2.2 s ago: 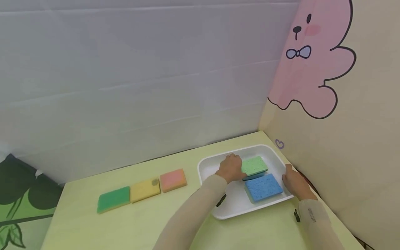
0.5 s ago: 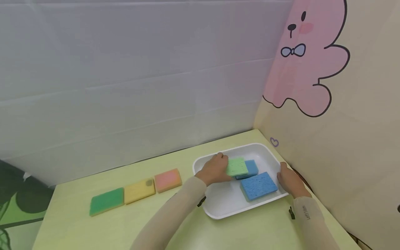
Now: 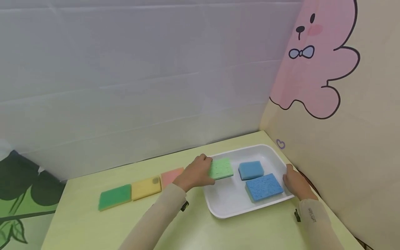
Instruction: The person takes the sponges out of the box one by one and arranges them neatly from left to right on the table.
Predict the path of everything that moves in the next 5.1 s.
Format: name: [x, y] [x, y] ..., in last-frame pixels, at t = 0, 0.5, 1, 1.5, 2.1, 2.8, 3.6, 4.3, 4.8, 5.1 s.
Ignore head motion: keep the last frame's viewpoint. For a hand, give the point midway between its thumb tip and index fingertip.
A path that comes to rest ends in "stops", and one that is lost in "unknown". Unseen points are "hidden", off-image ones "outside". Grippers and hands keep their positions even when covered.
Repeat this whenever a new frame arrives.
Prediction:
light green cellulose sponge: [218, 169] [190, 176] [167, 188] [144, 203] [115, 217] [114, 218] [113, 217] [117, 231] stops
left hand: [207, 170] [180, 177] [158, 189] [135, 204] [108, 218] [107, 218] [115, 213] [158, 192] [190, 182] [205, 178]

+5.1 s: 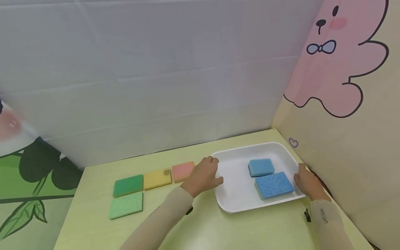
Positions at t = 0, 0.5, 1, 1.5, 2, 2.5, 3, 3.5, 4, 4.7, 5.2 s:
blue porous cellulose sponge: [274, 185] [274, 185] [274, 185] [278, 185] [277, 186] [276, 186] [272, 181] [253, 174] [224, 172] [179, 187] [163, 197]
left hand: [213, 170] [245, 174] [263, 178] [270, 185] [271, 191] [266, 192] [261, 185] [241, 179] [213, 174] [169, 187] [154, 197]

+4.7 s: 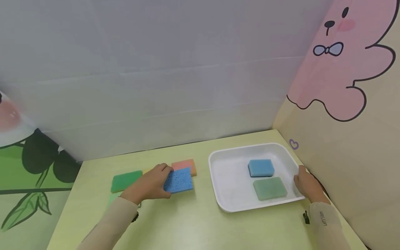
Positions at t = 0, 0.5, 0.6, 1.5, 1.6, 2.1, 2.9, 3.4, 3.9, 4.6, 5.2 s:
blue porous cellulose sponge: [177, 181] [161, 190] [160, 191] stops
left hand: [167, 181] [152, 189] [151, 191] [151, 194] [151, 194] [151, 194] [183, 179] [216, 169] [242, 177] [260, 183] [262, 191]

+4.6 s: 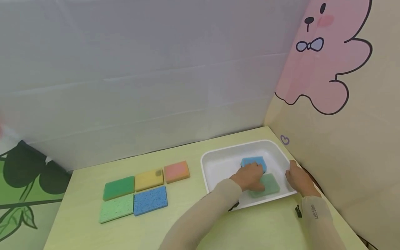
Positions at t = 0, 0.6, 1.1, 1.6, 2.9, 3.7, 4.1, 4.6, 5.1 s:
gray-green sponge: [264, 185] [265, 185] [265, 185] [267, 183] [232, 166] [187, 169] [177, 176] [177, 185] [179, 186]
left hand: [255, 181] [257, 189] [257, 190] [258, 187] [222, 168] [180, 171] [172, 177] [173, 184] [175, 185]

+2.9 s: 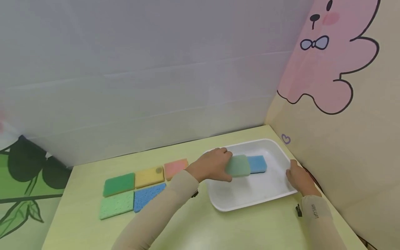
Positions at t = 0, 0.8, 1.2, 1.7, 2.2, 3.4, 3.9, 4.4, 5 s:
gray-green sponge: [234, 166] [188, 169] [178, 176] [178, 184] [179, 186] [183, 186] stops
left hand: [224, 168] [182, 170] [174, 176] [174, 183] [176, 184] [176, 180] [176, 178] [191, 170] [222, 161]

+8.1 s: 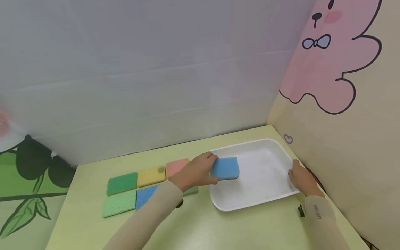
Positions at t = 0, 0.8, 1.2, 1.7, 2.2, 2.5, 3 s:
light blue scouring sponge: [224, 168] [173, 186] [151, 199] [121, 217] [116, 223] stops
left hand: [212, 168] [162, 186] [138, 199] [110, 217] [103, 223] [105, 224] [106, 225]

